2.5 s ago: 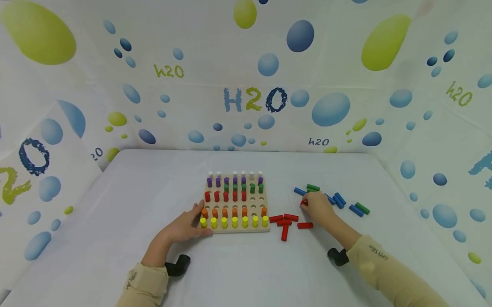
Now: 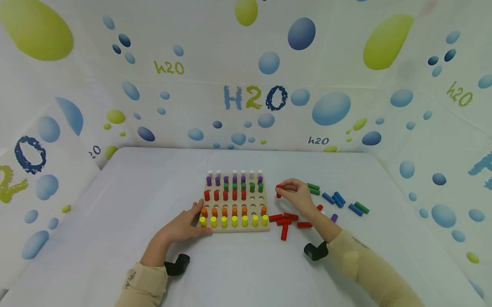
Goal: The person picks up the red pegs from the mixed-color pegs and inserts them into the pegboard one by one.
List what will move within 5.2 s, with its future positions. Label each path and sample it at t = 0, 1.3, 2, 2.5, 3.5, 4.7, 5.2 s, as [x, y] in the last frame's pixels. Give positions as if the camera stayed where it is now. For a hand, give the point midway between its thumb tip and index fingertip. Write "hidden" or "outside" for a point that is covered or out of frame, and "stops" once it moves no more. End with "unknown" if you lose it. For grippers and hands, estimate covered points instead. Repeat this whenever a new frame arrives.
red peg: [278, 191] [257, 193] [253, 195] [253, 196] [256, 194] stops
right hand: [273, 187] [250, 190] [247, 191] [246, 193] [275, 194] [269, 220] [270, 216]

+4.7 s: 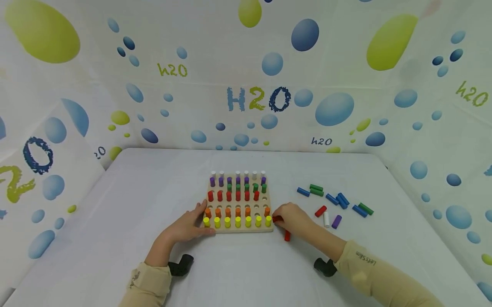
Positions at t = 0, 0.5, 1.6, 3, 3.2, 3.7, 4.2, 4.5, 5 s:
red peg: [278, 218] [280, 216] [284, 202] [267, 195] stops
right hand: [268, 221] [269, 218] [276, 200] [261, 192] [260, 192] [259, 193] [260, 193] [264, 194] [272, 197]

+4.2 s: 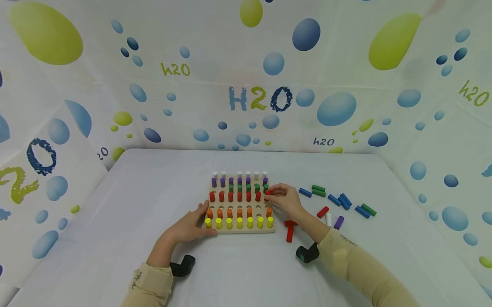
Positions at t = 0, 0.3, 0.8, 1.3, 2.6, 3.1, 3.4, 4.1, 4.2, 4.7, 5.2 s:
red peg: [291, 223] [291, 223] [291, 223] [291, 223] [291, 224] [292, 224] [291, 221] [285, 206] [283, 204] [270, 201] [256, 200]
right hand: [261, 193] [265, 194] [274, 198] [280, 204] [280, 226] [282, 227] [281, 223] [276, 208] [274, 206] [263, 198] [248, 198]

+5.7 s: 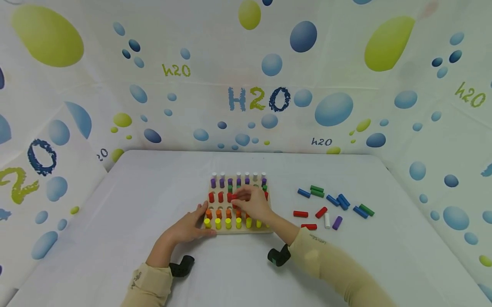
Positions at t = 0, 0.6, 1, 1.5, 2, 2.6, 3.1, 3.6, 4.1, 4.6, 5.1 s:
red peg: [234, 200] [213, 202] stops
right hand: [227, 198] [207, 200] [203, 201] [202, 201] [203, 203] [209, 201] [233, 200] [263, 202] [282, 212] [289, 217] [288, 217]

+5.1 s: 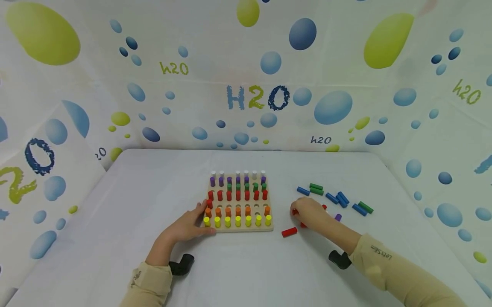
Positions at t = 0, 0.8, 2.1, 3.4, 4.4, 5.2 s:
red peg: [298, 211] [281, 199] [242, 201] [220, 202] stops
right hand: [287, 215] [272, 200] [234, 201] [213, 201] [216, 199] [254, 204]

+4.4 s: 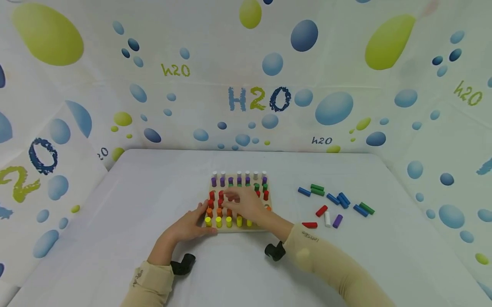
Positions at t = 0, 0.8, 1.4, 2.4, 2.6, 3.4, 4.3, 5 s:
red peg: [290, 233] [290, 233] [290, 233] [290, 233] [290, 226] [281, 204] [251, 199] [232, 201]
right hand: [217, 199] [255, 205] [273, 221] [281, 236] [280, 228] [272, 204] [244, 198] [225, 202]

